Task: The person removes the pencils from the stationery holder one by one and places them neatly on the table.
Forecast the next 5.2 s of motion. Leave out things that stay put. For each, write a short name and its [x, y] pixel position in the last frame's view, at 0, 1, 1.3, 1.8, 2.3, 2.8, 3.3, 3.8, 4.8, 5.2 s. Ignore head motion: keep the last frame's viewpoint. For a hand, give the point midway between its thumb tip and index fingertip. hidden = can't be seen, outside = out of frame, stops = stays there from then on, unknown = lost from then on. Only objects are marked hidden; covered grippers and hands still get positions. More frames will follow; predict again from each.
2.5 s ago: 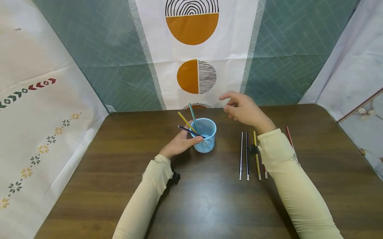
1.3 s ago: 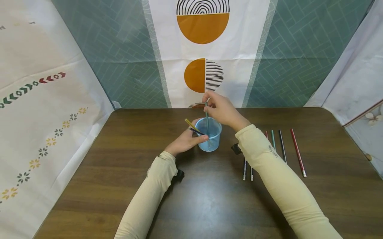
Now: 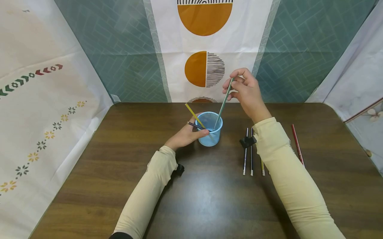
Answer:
green pencil: [223, 105] [245, 103] [255, 107] [268, 115] [297, 123] [322, 128] [322, 142] [321, 148] [304, 150] [304, 150]
right hand: [230, 80] [253, 71] [260, 76] [273, 84] [299, 94] [321, 103] [316, 121] [312, 129] [306, 117] [260, 101]

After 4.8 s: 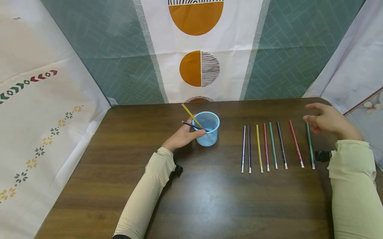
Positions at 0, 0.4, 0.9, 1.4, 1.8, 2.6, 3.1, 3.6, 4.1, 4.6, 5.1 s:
yellow pencil: [194, 119] [194, 119] [194, 119] [195, 121] [199, 117] [209, 103] [221, 96] [238, 95] [243, 108] [238, 128] [237, 137]
left hand: [203, 123] [202, 123] [202, 124] [206, 130] [204, 125] [206, 128] stops
right hand: [302, 112] [254, 99] [188, 100] [180, 112] [185, 105] [204, 79] [219, 69] [235, 65] [242, 79] [235, 102] [233, 113]

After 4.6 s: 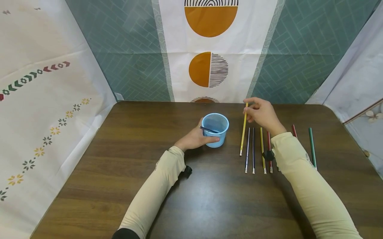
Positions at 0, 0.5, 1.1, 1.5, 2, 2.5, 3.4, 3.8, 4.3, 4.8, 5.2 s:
yellow pencil: [244, 129] [242, 138] [241, 147] stops
dark blue pencil: [209, 130] [209, 130] [209, 130] [209, 130] [209, 130] [208, 130] [229, 105] [243, 99] [265, 101] [285, 107] [300, 115]
left hand: [213, 129] [213, 128] [213, 128] [213, 128] [213, 127] [217, 135] [213, 128] stops
right hand: [242, 104] [240, 114] [239, 125] [240, 124] [217, 113] [200, 127] [232, 85] [251, 77] [273, 74] [294, 78] [303, 84]

